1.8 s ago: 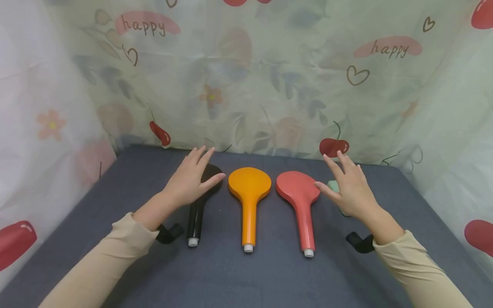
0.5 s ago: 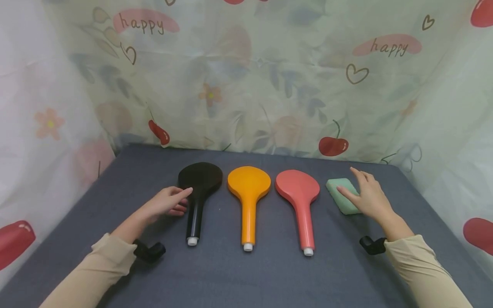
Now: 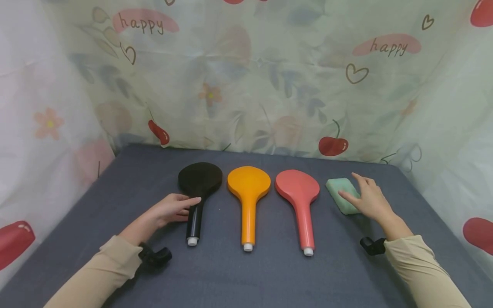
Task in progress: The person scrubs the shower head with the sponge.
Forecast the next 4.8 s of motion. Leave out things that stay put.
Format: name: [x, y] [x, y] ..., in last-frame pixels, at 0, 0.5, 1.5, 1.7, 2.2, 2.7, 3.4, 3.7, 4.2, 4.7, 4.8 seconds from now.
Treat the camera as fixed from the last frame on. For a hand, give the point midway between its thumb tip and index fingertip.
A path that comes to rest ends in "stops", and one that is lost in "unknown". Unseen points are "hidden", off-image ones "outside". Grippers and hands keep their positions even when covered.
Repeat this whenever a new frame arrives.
black shower head: [199, 192] [198, 192] [220, 171] [227, 171] [241, 172] [245, 176] [245, 184] [249, 177] [245, 182] [250, 176] [247, 179]
green sponge: [343, 195] [342, 194] [336, 180] [330, 172] [303, 159] [275, 169] [270, 175] [284, 164] [271, 176] [283, 163] [273, 171]
left hand: [197, 198] [197, 199] [219, 189] [224, 189] [236, 191] [242, 195] stops
right hand: [342, 181] [339, 189] [332, 183] [327, 177] [302, 170] [278, 184] [274, 189] [286, 177] [276, 187] [284, 175] [279, 180]

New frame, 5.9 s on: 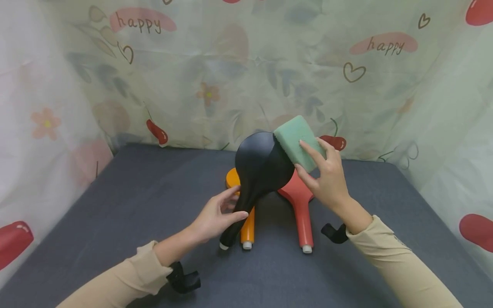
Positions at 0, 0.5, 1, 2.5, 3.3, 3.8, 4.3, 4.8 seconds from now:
black shower head: [256, 178] [256, 178] [258, 182] [255, 191] [253, 201] [255, 193] [251, 184] [248, 187]
green sponge: [299, 144] [292, 144] [284, 144] [261, 168] [259, 179] [263, 171] [272, 171] [267, 175]
right hand: [296, 156] [293, 155] [285, 155] [266, 178] [264, 189] [266, 183] [276, 182] [272, 187]

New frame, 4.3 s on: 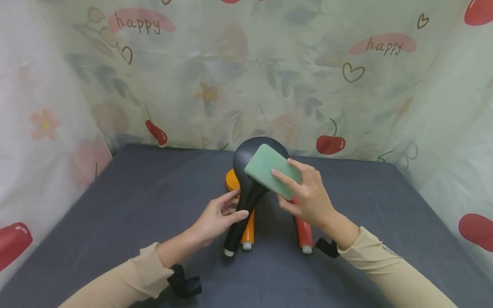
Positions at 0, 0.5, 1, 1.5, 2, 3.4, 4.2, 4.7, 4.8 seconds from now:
black shower head: [250, 184] [248, 187] [249, 179] [244, 190] [253, 181] [253, 179] [257, 178] [254, 174] [253, 173]
green sponge: [272, 171] [267, 175] [286, 159] [267, 178] [289, 154] [288, 154] [300, 150] [304, 151] [304, 151]
right hand: [276, 182] [272, 187] [286, 172] [273, 189] [290, 167] [291, 166] [303, 157] [309, 157] [309, 156]

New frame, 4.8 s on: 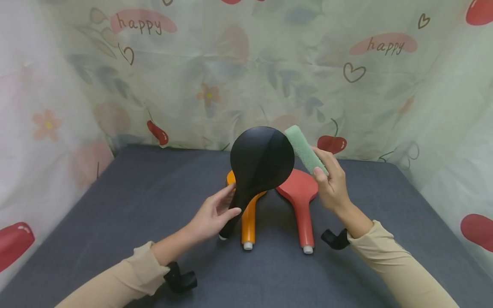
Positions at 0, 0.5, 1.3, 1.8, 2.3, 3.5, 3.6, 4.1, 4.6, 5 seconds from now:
black shower head: [254, 173] [259, 174] [256, 177] [255, 182] [255, 186] [250, 197] [251, 195] [248, 198] [247, 200] [250, 186]
green sponge: [305, 151] [303, 146] [299, 152] [288, 156] [281, 158] [261, 175] [264, 172] [257, 176] [258, 180] [272, 174]
right hand: [310, 157] [309, 150] [306, 155] [297, 162] [287, 167] [265, 185] [266, 183] [259, 188] [262, 192] [275, 186]

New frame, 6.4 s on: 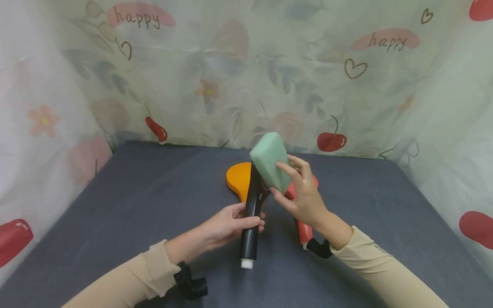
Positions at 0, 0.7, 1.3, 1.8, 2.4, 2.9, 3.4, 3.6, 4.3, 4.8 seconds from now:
black shower head: [256, 187] [258, 206] [260, 201] [264, 194] [262, 192] [260, 202] [260, 189] [257, 192] [254, 184] [251, 181]
green sponge: [271, 161] [256, 176] [258, 173] [268, 162] [283, 155] [263, 179] [289, 162] [273, 176] [289, 170] [293, 170]
left hand: [261, 211] [260, 210] [259, 211] [256, 210] [254, 209] [253, 209] [251, 206] [251, 205] [247, 202] [245, 200]
right hand: [275, 176] [258, 189] [262, 186] [269, 177] [281, 169] [266, 192] [286, 175] [276, 188] [289, 182] [295, 183]

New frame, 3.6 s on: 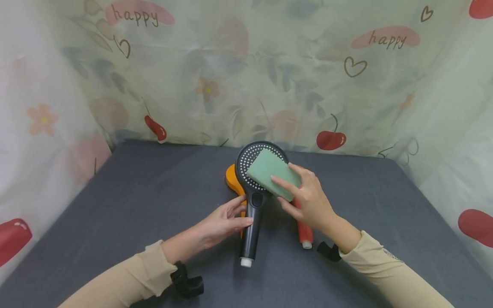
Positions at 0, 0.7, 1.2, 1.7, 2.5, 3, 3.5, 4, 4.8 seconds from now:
black shower head: [257, 191] [254, 182] [250, 180] [248, 179] [253, 184] [243, 176] [245, 171] [245, 173] [244, 176]
green sponge: [273, 175] [289, 168] [293, 168] [277, 183] [276, 175] [268, 192] [268, 193] [266, 195] [263, 203]
left hand: [251, 204] [247, 200] [245, 199] [244, 198] [247, 202] [245, 194] [244, 190] [237, 179] [236, 178]
right hand: [276, 186] [289, 180] [294, 181] [281, 193] [278, 187] [273, 204] [273, 206] [272, 207] [271, 214]

